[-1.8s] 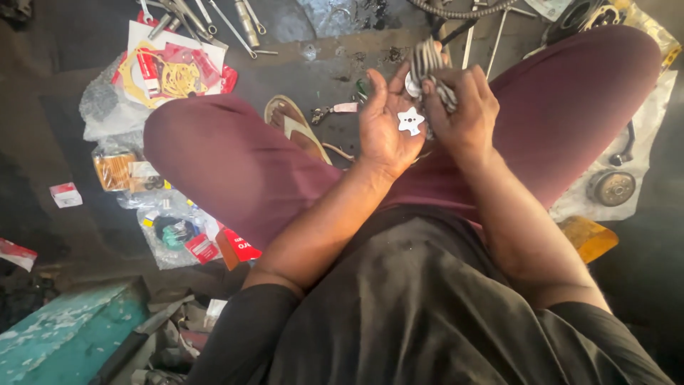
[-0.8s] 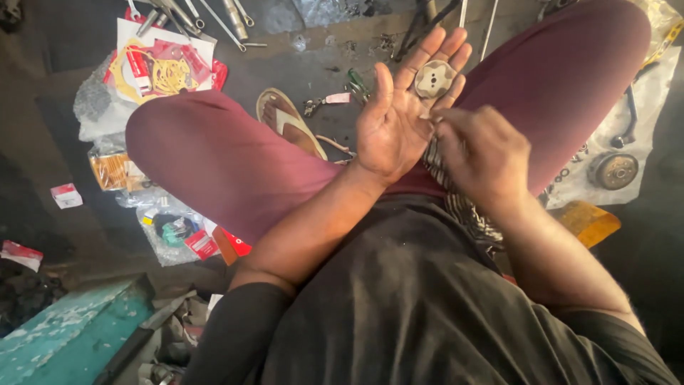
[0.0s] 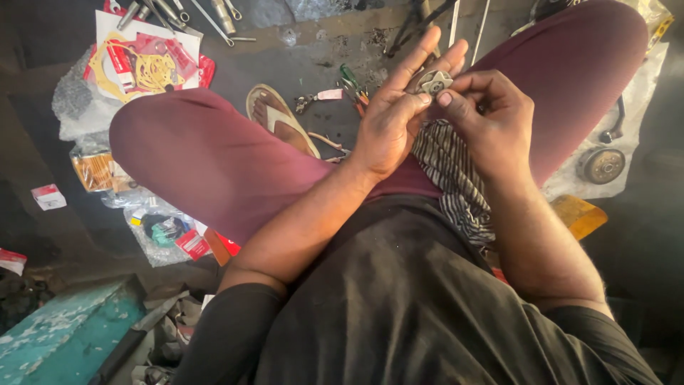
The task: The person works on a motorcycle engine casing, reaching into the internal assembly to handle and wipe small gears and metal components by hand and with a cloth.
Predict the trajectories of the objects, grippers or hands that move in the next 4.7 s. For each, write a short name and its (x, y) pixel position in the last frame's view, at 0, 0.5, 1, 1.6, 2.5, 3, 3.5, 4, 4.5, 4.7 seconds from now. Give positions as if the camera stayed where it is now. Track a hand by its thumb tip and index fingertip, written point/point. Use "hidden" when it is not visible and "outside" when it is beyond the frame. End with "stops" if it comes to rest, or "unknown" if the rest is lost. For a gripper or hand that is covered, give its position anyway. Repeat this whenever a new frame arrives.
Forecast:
star-shaped metal plate: (436, 83) (443, 76) (438, 72) (441, 57) (439, 58) (441, 56) (433, 49) outside outside outside
round lobed metal disc: (425, 82) (437, 81) (433, 77) (439, 60) (437, 62) (438, 59) (432, 52) outside outside outside
left hand: (425, 100)/(434, 33) (424, 83)/(435, 63) (423, 84)/(428, 58) (424, 80)/(429, 41) (421, 75)/(425, 38) (423, 75)/(426, 35) (416, 64)/(417, 27) outside outside outside
right hand: (444, 96)/(453, 89) (449, 89)/(457, 83) (444, 87)/(455, 74) (459, 63)/(458, 58) (458, 63)/(458, 55) (459, 61)/(460, 55) (463, 55)/(463, 39) (468, 40)/(464, 26) outside outside

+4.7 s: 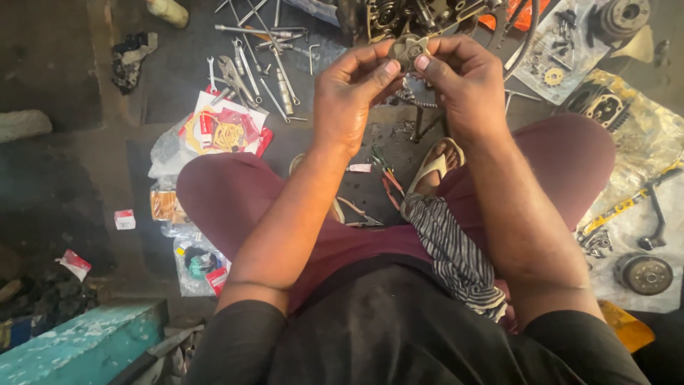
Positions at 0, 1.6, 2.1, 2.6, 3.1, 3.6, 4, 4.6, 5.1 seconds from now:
star-shaped metal plate: (413, 49) hidden hidden hidden (415, 81) (403, 58) (388, 57) (368, 45) (373, 60)
left hand: (392, 66)/(390, 45) outside outside outside (404, 86)/(405, 75) (391, 62)/(392, 55) (378, 62)/(384, 53) (361, 51)/(374, 42) (367, 67)/(373, 67)
right hand: (421, 59)/(426, 52) outside unknown

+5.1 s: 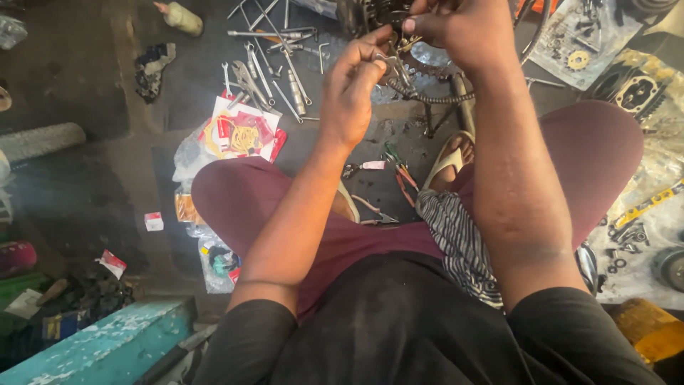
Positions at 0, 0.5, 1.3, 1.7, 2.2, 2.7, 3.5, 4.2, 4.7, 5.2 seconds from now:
star-shaped metal plate: (383, 58) hidden hidden hidden (401, 45) hidden hidden hidden hidden hidden
left hand: (377, 65)/(383, 64) (395, 61)/(387, 55) (399, 61)/(389, 48) (393, 57)/(385, 52) (393, 46)/(394, 28) (381, 25)/outside outside outside stops
right hand: (408, 26)/(421, 11) outside outside outside (413, 39)/(414, 29) (415, 9)/(422, 2) outside outside outside outside

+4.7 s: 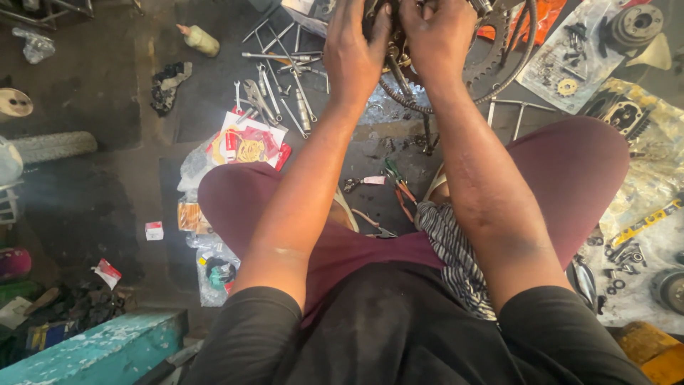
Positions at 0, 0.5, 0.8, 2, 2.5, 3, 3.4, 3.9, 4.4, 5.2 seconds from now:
left hand: (385, 10)/outside (381, 8)/outside (385, 4)/outside (385, 3)/outside (389, 4)/outside (392, 5)/outside (391, 5)/outside (391, 2)/outside outside (388, 23)/outside
right hand: outside/(427, 14) outside/(421, 6) (454, 27)/(448, 22) (400, 9)/outside outside outside/(414, 9) outside/(418, 1) outside (415, 18)/outside outside

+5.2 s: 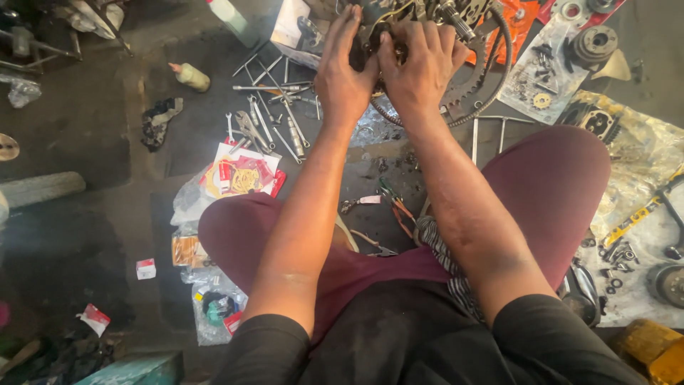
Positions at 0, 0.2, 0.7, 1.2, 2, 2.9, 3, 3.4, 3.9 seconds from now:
right hand: (386, 34)/(397, 30) (396, 32)/(404, 29) (391, 27)/(403, 37) (392, 30)/(405, 31) (395, 22)/(406, 31) (390, 24)/(402, 37) (392, 25)/(404, 36) (390, 31)/(403, 37) (395, 28)/(402, 36)

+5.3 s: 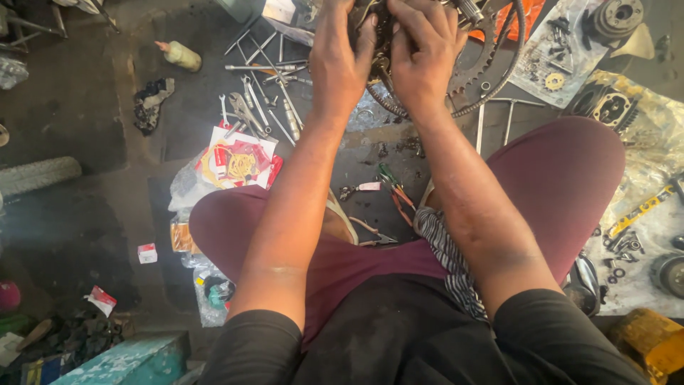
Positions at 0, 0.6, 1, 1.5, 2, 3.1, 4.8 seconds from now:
right hand: (400, 30)/(392, 5) (386, 36)/(390, 17) (388, 39)/(394, 18) (388, 43)/(395, 20) (397, 30)/(407, 12) (399, 26)/(409, 15) unknown

